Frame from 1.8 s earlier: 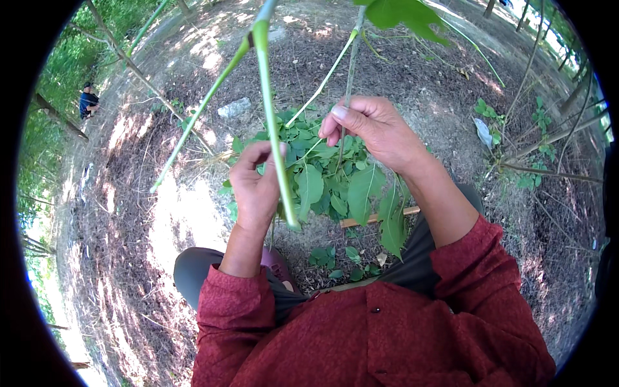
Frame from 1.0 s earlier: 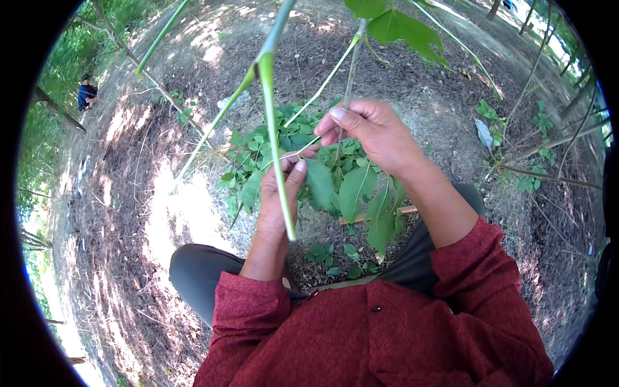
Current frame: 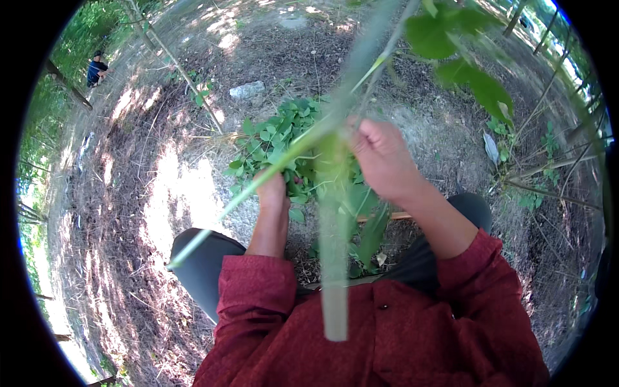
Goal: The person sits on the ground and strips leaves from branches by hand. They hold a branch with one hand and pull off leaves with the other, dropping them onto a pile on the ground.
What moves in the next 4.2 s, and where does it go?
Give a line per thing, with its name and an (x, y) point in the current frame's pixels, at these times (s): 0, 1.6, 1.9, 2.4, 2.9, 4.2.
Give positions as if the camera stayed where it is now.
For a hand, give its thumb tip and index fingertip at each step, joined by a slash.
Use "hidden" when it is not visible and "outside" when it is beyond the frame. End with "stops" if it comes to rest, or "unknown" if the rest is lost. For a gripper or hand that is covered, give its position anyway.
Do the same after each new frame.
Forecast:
leafy branch with green stalks: (368, 97) (387, 83) (386, 88) (353, 115) (362, 96) (370, 90)
left hand: (282, 160)/(290, 162) (304, 149)/(309, 144) (313, 154)/(314, 156) (306, 163)/(304, 166) (314, 156)/(305, 165) (315, 167)/(310, 163)
right hand: (341, 132)/(339, 146) (367, 107)/(360, 125) (364, 111)/(356, 129) (329, 144)/(329, 158) (350, 118)/(350, 132) (355, 115)/(356, 132)

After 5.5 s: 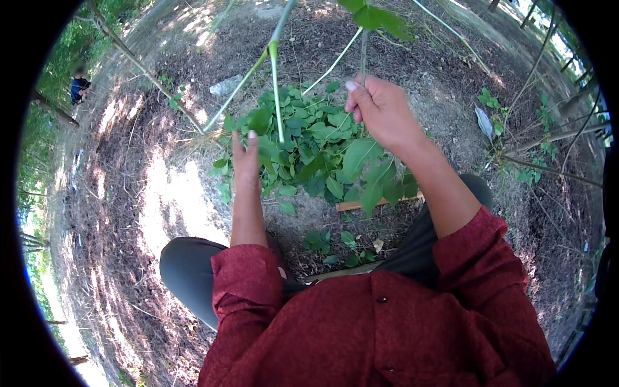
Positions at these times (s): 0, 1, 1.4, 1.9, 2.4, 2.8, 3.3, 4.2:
leafy branch with green stalks: (364, 56) (367, 50) (357, 61) (333, 96) (343, 64) (319, 64) (265, 62) (226, 61)
left hand: (252, 133)/(240, 131) (321, 162)/(324, 163) (306, 158)/(304, 158) (283, 150)/(280, 151) (263, 137)/(254, 134) (324, 113)/(330, 100) (274, 100)/(277, 124) (234, 96)/(244, 118)
right hand: (349, 86)/(357, 106) (349, 81)/(352, 101) (337, 96)/(342, 116) (317, 128)/(324, 150) (324, 102)/(323, 119) (309, 124)/(305, 132) (306, 146)/(294, 152) (333, 122)/(333, 126)

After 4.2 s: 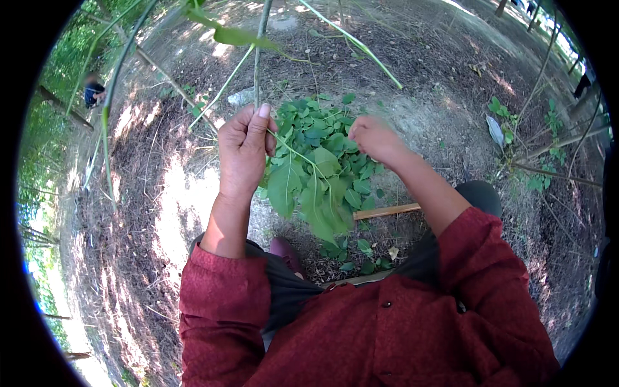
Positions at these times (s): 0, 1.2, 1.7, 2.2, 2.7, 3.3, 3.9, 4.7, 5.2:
leafy branch with green stalks: (257, 74) (236, 67) (248, 61) (258, 62) (277, 67) (263, 65) (284, 73) (282, 77) (283, 81)
left hand: (265, 107)/(274, 128) (246, 95)/(253, 115) (259, 87)/(265, 108) (267, 90)/(272, 114) (283, 97)/(288, 121) (269, 95)/(281, 113) (290, 101)/(299, 121) (290, 103)/(299, 125) (293, 107)/(300, 128)
right hand: (353, 133)/(353, 137) (332, 117)/(340, 117) (304, 128)/(287, 139) (323, 136)/(297, 140) (308, 165)/(288, 179) (321, 156)/(318, 155) (306, 191)/(300, 162) (328, 152)/(328, 154) (307, 182)/(306, 178)

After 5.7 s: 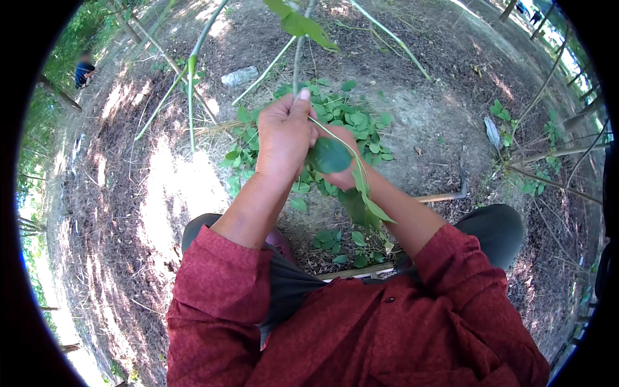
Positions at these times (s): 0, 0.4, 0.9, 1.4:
leafy branch with green stalks: (297, 64) (265, 50) (275, 49) (296, 48)
left hand: (306, 91)/(311, 115) (274, 79)/(279, 101) (282, 79)/(292, 98) (297, 83)/(298, 73)
right hand: (303, 132)/(301, 141) (274, 134)/(280, 137) (337, 114)/(336, 116) (308, 90)/(308, 91)

